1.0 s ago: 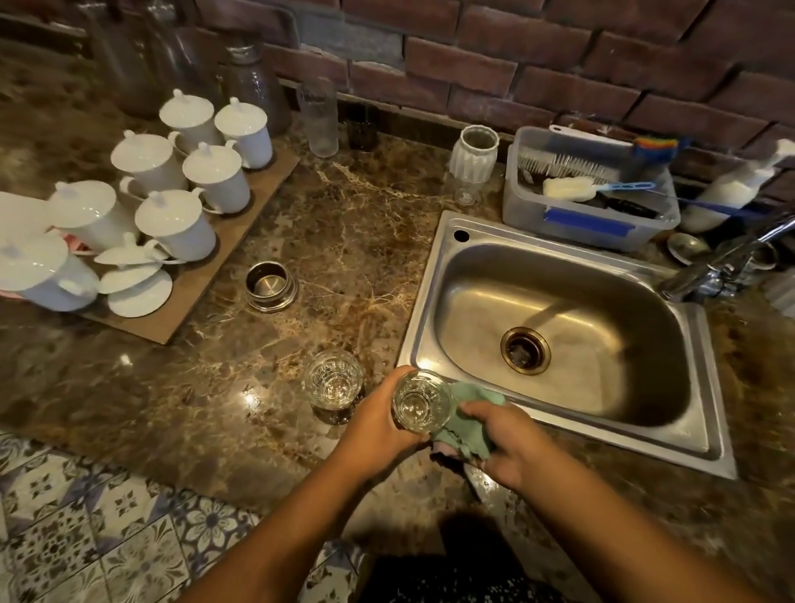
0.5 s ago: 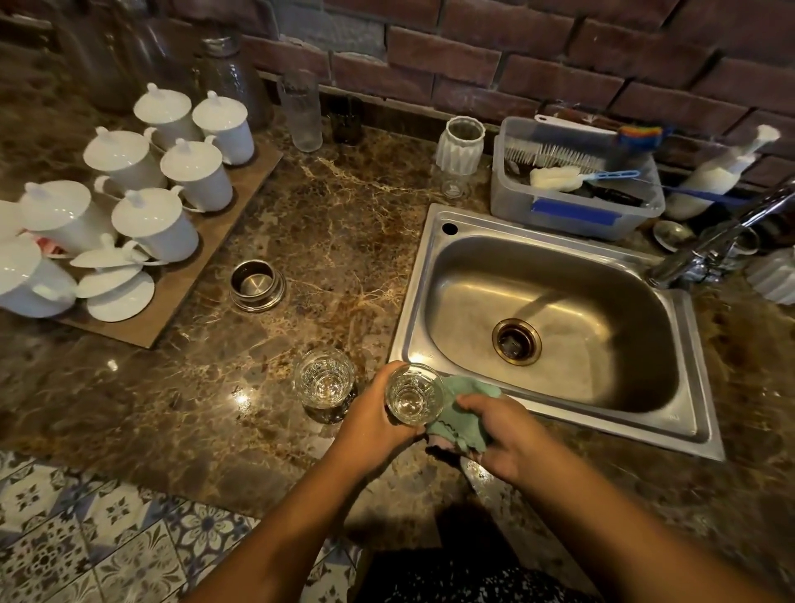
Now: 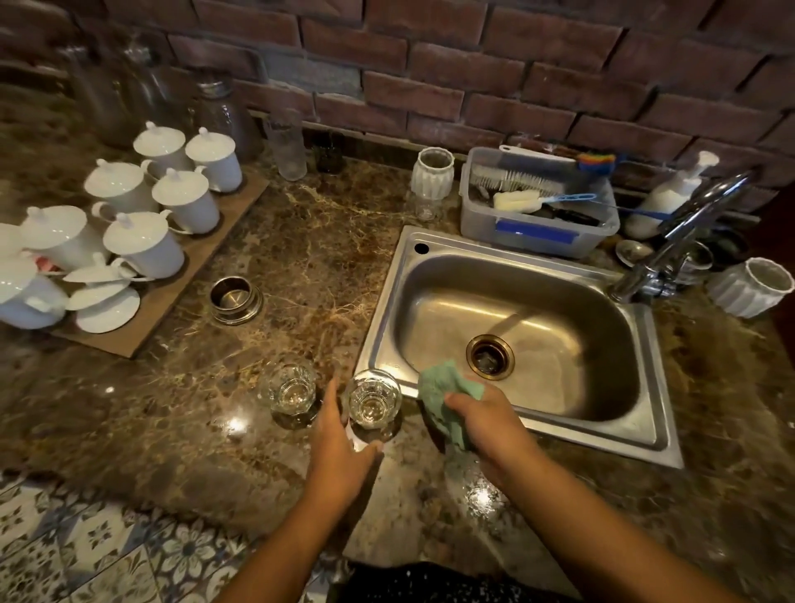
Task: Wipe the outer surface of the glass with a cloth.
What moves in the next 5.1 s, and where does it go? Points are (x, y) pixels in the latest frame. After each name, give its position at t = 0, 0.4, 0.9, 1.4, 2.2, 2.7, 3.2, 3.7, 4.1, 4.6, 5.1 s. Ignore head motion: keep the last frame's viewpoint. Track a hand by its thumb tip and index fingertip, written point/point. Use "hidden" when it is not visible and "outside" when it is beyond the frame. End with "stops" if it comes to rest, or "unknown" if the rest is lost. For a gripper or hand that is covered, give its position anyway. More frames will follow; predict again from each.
clear faceted drinking glass: (373, 403) (376, 403) (376, 403) (376, 403) (376, 403) (376, 403) (376, 403) (363, 402) (361, 404) (274, 391) outside
clear faceted drinking glass: (289, 388) (289, 388) (289, 388) (289, 388) (289, 388) (289, 388) (289, 388) (323, 399) (314, 400) (189, 407) outside
green cloth: (445, 398) (585, 462) (791, 547) (630, 507) (564, 506) (558, 508) (528, 499) (528, 499) (528, 499) (528, 499) hidden
left hand: (381, 449)/(336, 378) (614, 449)/(585, 385) (760, 490)/(718, 463) (567, 466)/(563, 456) (547, 525)/(534, 462) (536, 542)/(519, 469) (423, 459)/(427, 422) (316, 418)/(334, 356) (286, 403)/(320, 359) (180, 428)/(181, 370) outside
right hand: (444, 399)/(436, 381) (554, 466)/(548, 473) (738, 504)/(676, 468) (634, 478)/(624, 477) (546, 540)/(548, 483) (557, 552)/(559, 484) (466, 434)/(475, 407) (345, 429)/(361, 361) (353, 421)/(355, 368) (251, 428)/(243, 361) outside

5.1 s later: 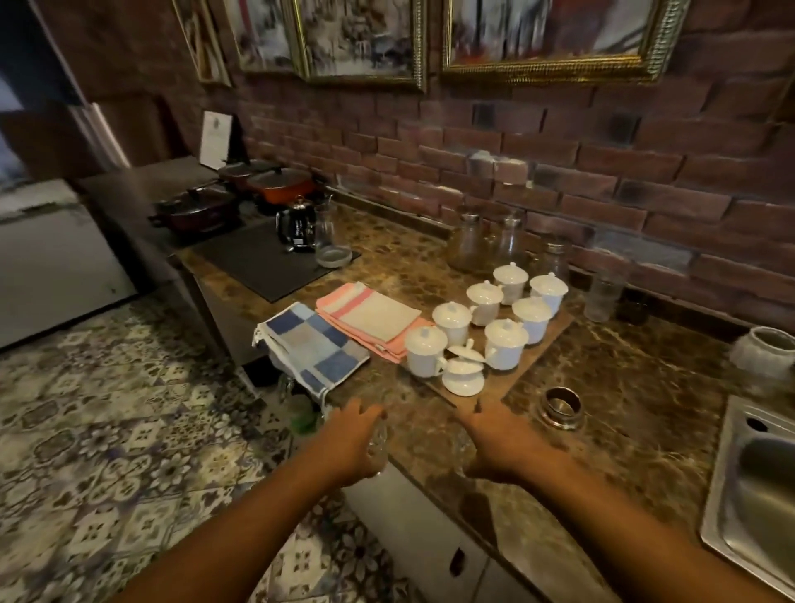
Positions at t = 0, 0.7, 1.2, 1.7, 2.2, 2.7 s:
clear faceted drinking glass: (467, 448) (362, 415) (406, 406) (429, 407) stops
clear faceted drinking glass: (374, 445) (305, 396) (368, 378) (399, 385) (406, 392) (405, 398)
left hand: (386, 466)/(385, 410) (289, 407)/(306, 368) (363, 377)/(383, 347) (387, 391)/(414, 365) (394, 394)/(421, 371) (394, 399)/(422, 370)
right hand: (458, 470)/(449, 415) (344, 428)/(350, 381) (391, 406)/(402, 367) (409, 403)/(433, 371) (417, 405)/(438, 378) (418, 415)/(439, 378)

